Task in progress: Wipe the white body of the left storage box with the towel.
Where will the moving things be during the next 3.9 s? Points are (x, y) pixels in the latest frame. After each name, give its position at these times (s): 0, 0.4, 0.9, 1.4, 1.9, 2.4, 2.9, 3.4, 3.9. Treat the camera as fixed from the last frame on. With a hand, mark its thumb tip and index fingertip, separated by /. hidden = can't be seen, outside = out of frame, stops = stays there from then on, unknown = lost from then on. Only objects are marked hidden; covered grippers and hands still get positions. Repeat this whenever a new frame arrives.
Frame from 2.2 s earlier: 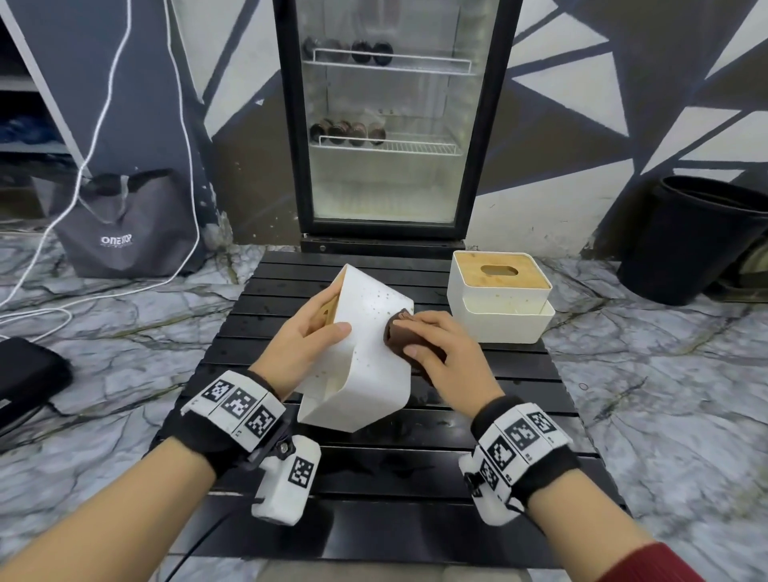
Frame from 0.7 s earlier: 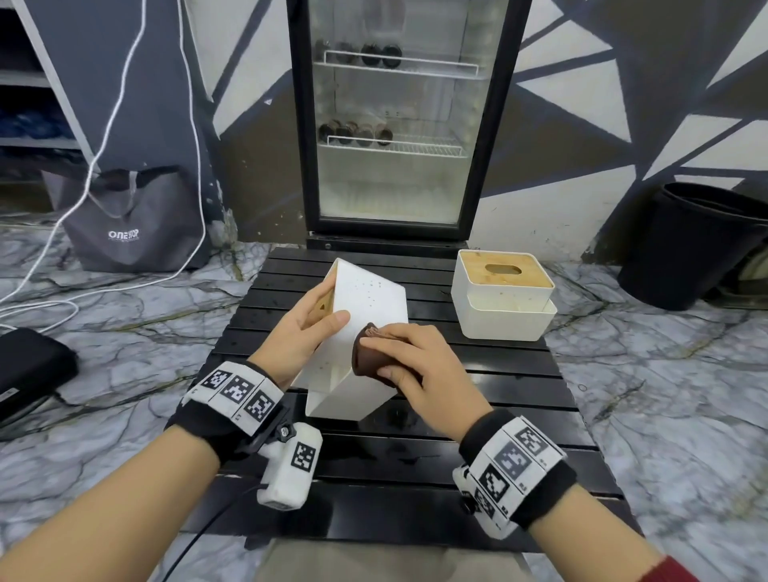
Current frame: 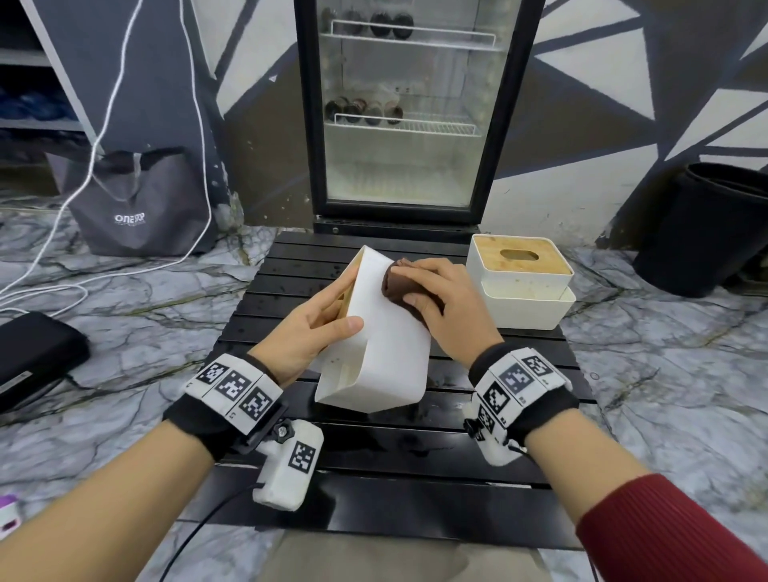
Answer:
white storage box with wooden lid: (376, 332) (378, 333) (377, 335) (375, 335) (381, 336) (385, 333) (382, 331) (357, 330) (359, 328)
folded brown towel: (402, 286) (418, 280) (448, 301) (381, 329) (398, 278) (424, 272) (450, 295) (380, 336) (374, 337)
left hand: (364, 326)/(361, 268) (360, 328)/(365, 270) (370, 322)/(360, 262) (366, 317)/(371, 264) (381, 325)/(388, 268) (385, 321)/(388, 263) (375, 315)/(376, 259) (349, 300)/(349, 254) (349, 300)/(353, 256)
right hand: (410, 294)/(395, 268) (420, 278)/(410, 253) (448, 299)/(438, 274) (392, 341)/(371, 312) (408, 290)/(395, 255) (426, 269)/(419, 249) (450, 293)/(442, 270) (394, 348)/(373, 315) (383, 346)/(365, 313)

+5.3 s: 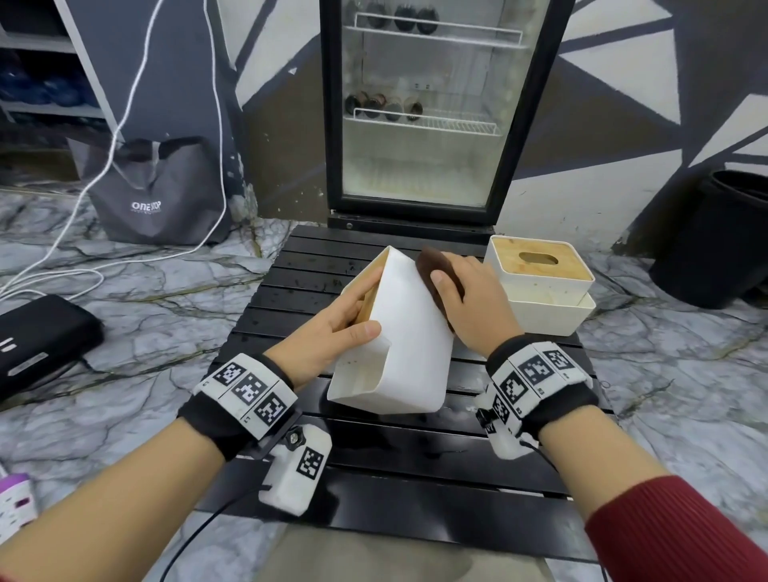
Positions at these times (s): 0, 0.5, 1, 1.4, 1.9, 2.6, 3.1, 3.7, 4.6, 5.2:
white storage box with wooden lid: (394, 335) (405, 341) (393, 337) (384, 341) (391, 341) (398, 339) (396, 344) (394, 348) (410, 348) (410, 348)
folded brown towel: (436, 274) (468, 293) (452, 331) (431, 361) (442, 345) (468, 304) (483, 313) (402, 352) (458, 289) (484, 314)
left hand: (385, 325)/(388, 264) (397, 354)/(391, 266) (391, 330)/(377, 266) (375, 312)/(378, 277) (380, 323)/(389, 281) (380, 318)/(399, 283) (379, 320)/(392, 283) (388, 319)/(403, 284) (401, 333)/(418, 287) (396, 324)/(414, 286)
right hand: (437, 271)/(433, 254) (456, 292)/(456, 264) (438, 341)/(437, 300) (417, 375)/(412, 335) (432, 350)/(426, 317) (462, 295)/(457, 279) (475, 304)/(474, 287) (400, 369)/(391, 330) (459, 291)/(451, 271) (481, 310)/(475, 292)

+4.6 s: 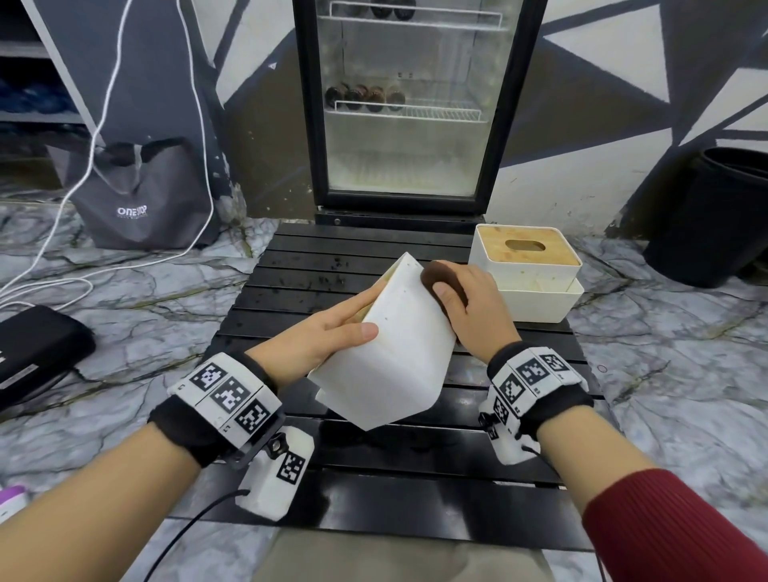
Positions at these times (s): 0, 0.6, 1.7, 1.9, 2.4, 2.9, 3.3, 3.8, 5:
folded brown towel: (439, 281) (468, 305) (410, 297) (420, 279) (435, 269) (457, 292) (472, 307) (381, 348) (418, 268)
left hand: (377, 329)/(395, 281) (372, 320)/(391, 280) (376, 321)/(402, 281) (383, 327)/(407, 280) (384, 327)/(407, 279) (380, 318)/(405, 277) (378, 316)/(403, 277) (377, 306)/(404, 278) (366, 318)/(395, 279)
right hand: (440, 283)/(432, 263) (464, 301)/(458, 284) (407, 308)/(400, 274) (420, 288)/(415, 257) (428, 270)/(425, 249) (450, 291)/(444, 275) (465, 303)/(465, 278) (378, 364)/(376, 318) (414, 269)/(412, 244)

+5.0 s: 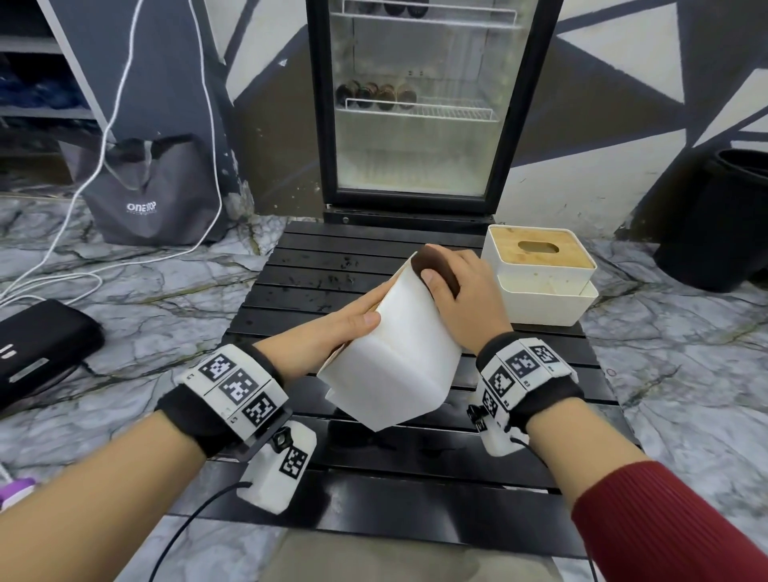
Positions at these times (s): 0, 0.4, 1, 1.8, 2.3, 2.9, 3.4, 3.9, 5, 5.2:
white storage box with wooden lid: (394, 346) (395, 345) (422, 336) (389, 339) (391, 342) (403, 337) (407, 339) (400, 345) (415, 345) (419, 344)
folded brown towel: (432, 269) (455, 285) (494, 298) (435, 354) (450, 332) (475, 292) (489, 301) (446, 326) (472, 278) (481, 283)
left hand: (381, 319)/(411, 280) (382, 314)/(411, 279) (394, 347)/(419, 281) (381, 313)/(385, 271) (383, 320)/(393, 277) (390, 318)/(404, 272) (404, 320)/(416, 270) (410, 321)/(412, 272) (406, 326)/(431, 281) (417, 325)/(436, 279)
right hand: (429, 270)/(427, 244) (450, 284)/(445, 264) (475, 299)/(482, 265) (421, 368)/(417, 324) (435, 337)/(431, 306) (465, 288)/(464, 264) (481, 294)/(475, 279) (441, 334)/(432, 304) (467, 282)/(465, 258) (475, 282)/(468, 266)

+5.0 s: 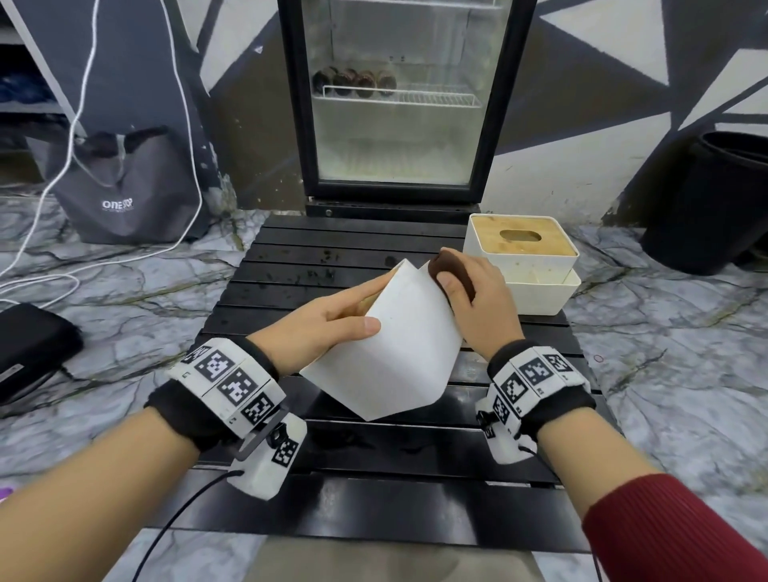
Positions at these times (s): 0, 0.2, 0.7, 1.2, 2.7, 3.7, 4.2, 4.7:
white storage box with wooden lid: (388, 342) (390, 341) (399, 346) (385, 348) (375, 342) (365, 342) (369, 348) (383, 345)
folded brown towel: (449, 270) (458, 275) (479, 299) (453, 313) (432, 261) (407, 310) (393, 304) (425, 265)
left hand: (378, 323)/(402, 275) (387, 322)/(408, 272) (393, 324)/(413, 276) (380, 320)/(401, 277) (363, 317)/(387, 274) (351, 304)/(371, 267) (373, 307)/(388, 270) (380, 319)/(399, 273)
right hand: (444, 274)/(441, 250) (452, 274)/(446, 257) (470, 294)/(465, 279) (446, 318)/(442, 287) (429, 262)/(426, 240) (401, 320)/(392, 288) (387, 314)/(378, 279) (421, 268)/(419, 240)

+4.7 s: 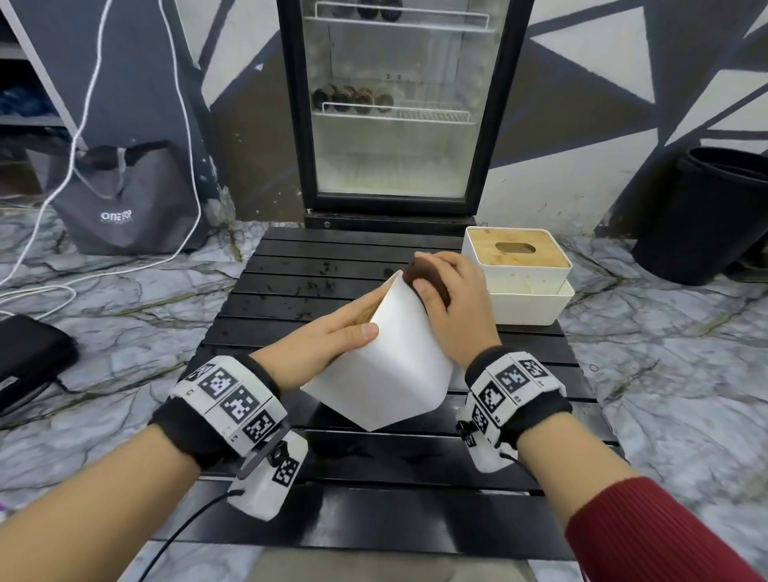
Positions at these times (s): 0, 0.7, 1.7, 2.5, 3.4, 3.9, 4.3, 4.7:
white storage box with wooden lid: (384, 355) (387, 351) (369, 350) (369, 361) (374, 359) (370, 360) (363, 367) (371, 371)
folded brown towel: (424, 277) (460, 295) (437, 345) (439, 347) (454, 305) (464, 311) (372, 365) (405, 334)
left hand: (381, 330)/(400, 285) (370, 328)/(394, 284) (353, 347)/(354, 292) (338, 359)/(356, 318) (343, 359)/(352, 311) (339, 358)/(353, 312) (350, 361)/(363, 310) (362, 367)/(375, 310)
right hand: (420, 280)/(418, 253) (451, 293)/(446, 277) (418, 357)/(417, 314) (421, 355)/(417, 321) (440, 300)/(437, 286) (449, 304)/(447, 284) (364, 381)/(363, 335) (403, 348)/(395, 304)

